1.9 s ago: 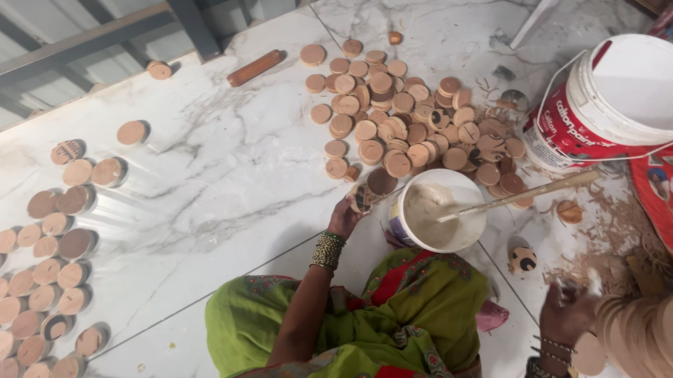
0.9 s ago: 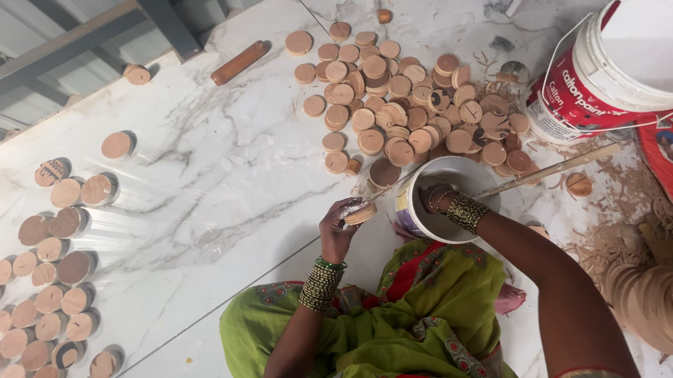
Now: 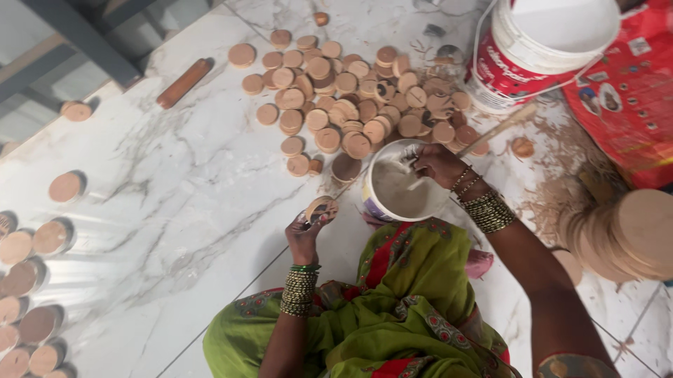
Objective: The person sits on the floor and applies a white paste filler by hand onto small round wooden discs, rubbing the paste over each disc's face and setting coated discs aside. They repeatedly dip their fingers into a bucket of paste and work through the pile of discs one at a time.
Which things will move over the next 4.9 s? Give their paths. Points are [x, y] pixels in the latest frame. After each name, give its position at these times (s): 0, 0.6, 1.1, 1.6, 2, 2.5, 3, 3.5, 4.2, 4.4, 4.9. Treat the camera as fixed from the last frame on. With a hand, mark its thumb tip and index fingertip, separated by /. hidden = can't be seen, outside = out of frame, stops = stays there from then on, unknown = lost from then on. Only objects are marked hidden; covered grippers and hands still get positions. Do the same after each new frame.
left hand: [324, 218]/[320, 208] [336, 212]/[329, 200] [333, 209]/[322, 196] [329, 209]/[319, 197] [324, 209]/[316, 196] [325, 210]/[317, 197] [327, 206]/[315, 197] [323, 207]/[309, 196] stops
right hand: [412, 161]/[405, 157] [389, 184]/[380, 185] [362, 197]/[355, 194] [350, 211]/[341, 192] [340, 229]/[327, 216] [338, 226]/[329, 214] [346, 215]/[339, 203] [347, 216]/[338, 203] [341, 229]/[333, 221] [351, 208]/[341, 196] [342, 220]/[335, 197]

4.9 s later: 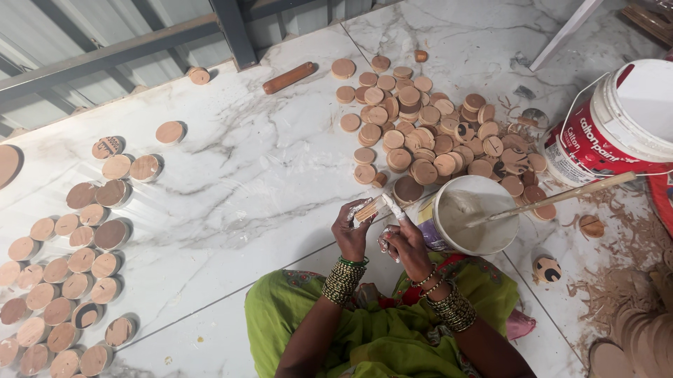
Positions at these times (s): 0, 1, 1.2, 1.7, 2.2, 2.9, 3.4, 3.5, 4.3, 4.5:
left hand: [374, 215]/[364, 202] [377, 215]/[370, 203] [377, 215]/[367, 202] [370, 213]/[363, 199] [377, 215]/[366, 201] [376, 216]/[357, 191] [376, 217]/[365, 205] [374, 218]/[363, 206] [376, 216]/[352, 191] [380, 219]/[352, 191]
right hand: [388, 234]/[387, 211] [381, 248]/[376, 237] [394, 230]/[389, 225] [405, 224]/[401, 220] [393, 231]/[389, 222] [387, 235]/[388, 233] [399, 230]/[399, 227] [394, 232]/[393, 222] [385, 246]/[377, 226] [398, 230]/[397, 231]

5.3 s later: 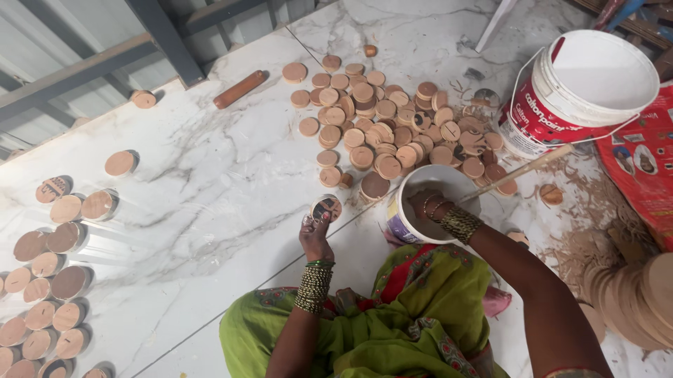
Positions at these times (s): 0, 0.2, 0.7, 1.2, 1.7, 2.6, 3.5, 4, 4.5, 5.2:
round wooden disc with black markings: [327, 208] [326, 210] [331, 209] [332, 206] [331, 205] [335, 205] [341, 216] [333, 208] stops
small white paste bucket with purple and yellow label: [432, 206] [432, 206] [432, 206] [432, 206] [432, 206] [432, 206] [432, 206] [432, 206] [435, 209] [461, 204]
left hand: [326, 214]/[321, 207] [325, 213]/[323, 209] [334, 217]/[328, 208] [334, 217]/[327, 207] [335, 216]/[332, 207] [343, 214]/[333, 205] [349, 220]/[338, 212] [339, 215]/[326, 212] stops
right hand: [418, 212]/[404, 200] [411, 217]/[409, 212] [418, 217]/[408, 209] [441, 191]/[426, 184] [452, 193]/[440, 187] [429, 190]/[436, 178] [359, 235]/[360, 217] [484, 201]/[490, 208] [467, 194]/[513, 198] [516, 183]/[529, 188]

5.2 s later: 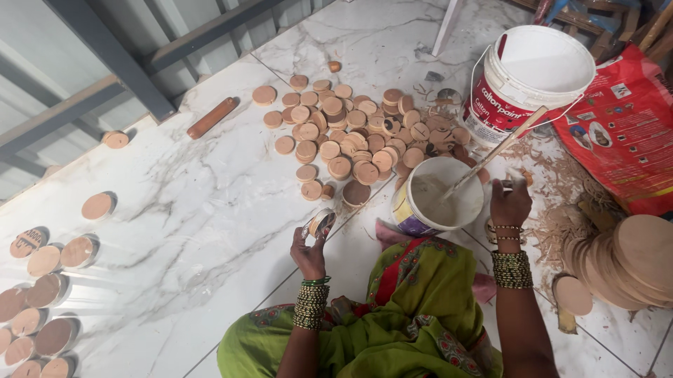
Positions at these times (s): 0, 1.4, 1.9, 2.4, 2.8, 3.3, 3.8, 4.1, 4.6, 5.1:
left hand: [325, 230]/[315, 228] [333, 230]/[322, 216] [330, 223]/[314, 213] [333, 224]/[318, 216] [332, 224]/[316, 216] [332, 226]/[317, 218] [332, 226]/[318, 218] [332, 226]/[317, 218] [333, 225]/[297, 211] [332, 225]/[292, 210]
right hand: [488, 172]/[501, 174] [434, 177]/[430, 176] [358, 211]/[349, 220] [345, 217]/[343, 210] [346, 225]/[344, 219] [344, 229]/[346, 216] [341, 231]/[344, 215] [346, 237]/[347, 223] [343, 242]/[344, 223] [338, 249]/[337, 229]

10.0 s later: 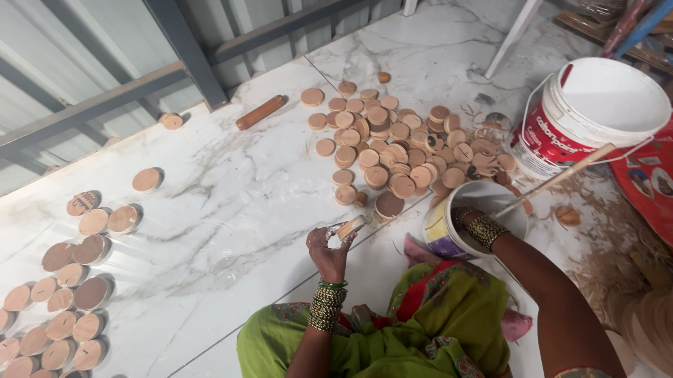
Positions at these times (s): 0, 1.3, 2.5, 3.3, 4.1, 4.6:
left hand: [353, 236]/[335, 230] [360, 232]/[344, 227] [356, 232]/[338, 227] [360, 231]/[341, 230] [358, 231]/[341, 226] [360, 230]/[334, 211]
right hand: [441, 227]/[443, 219] [389, 228]/[384, 226] [372, 253]/[369, 233] [374, 249]/[371, 232] [378, 246]/[366, 223] [381, 245]/[371, 225]

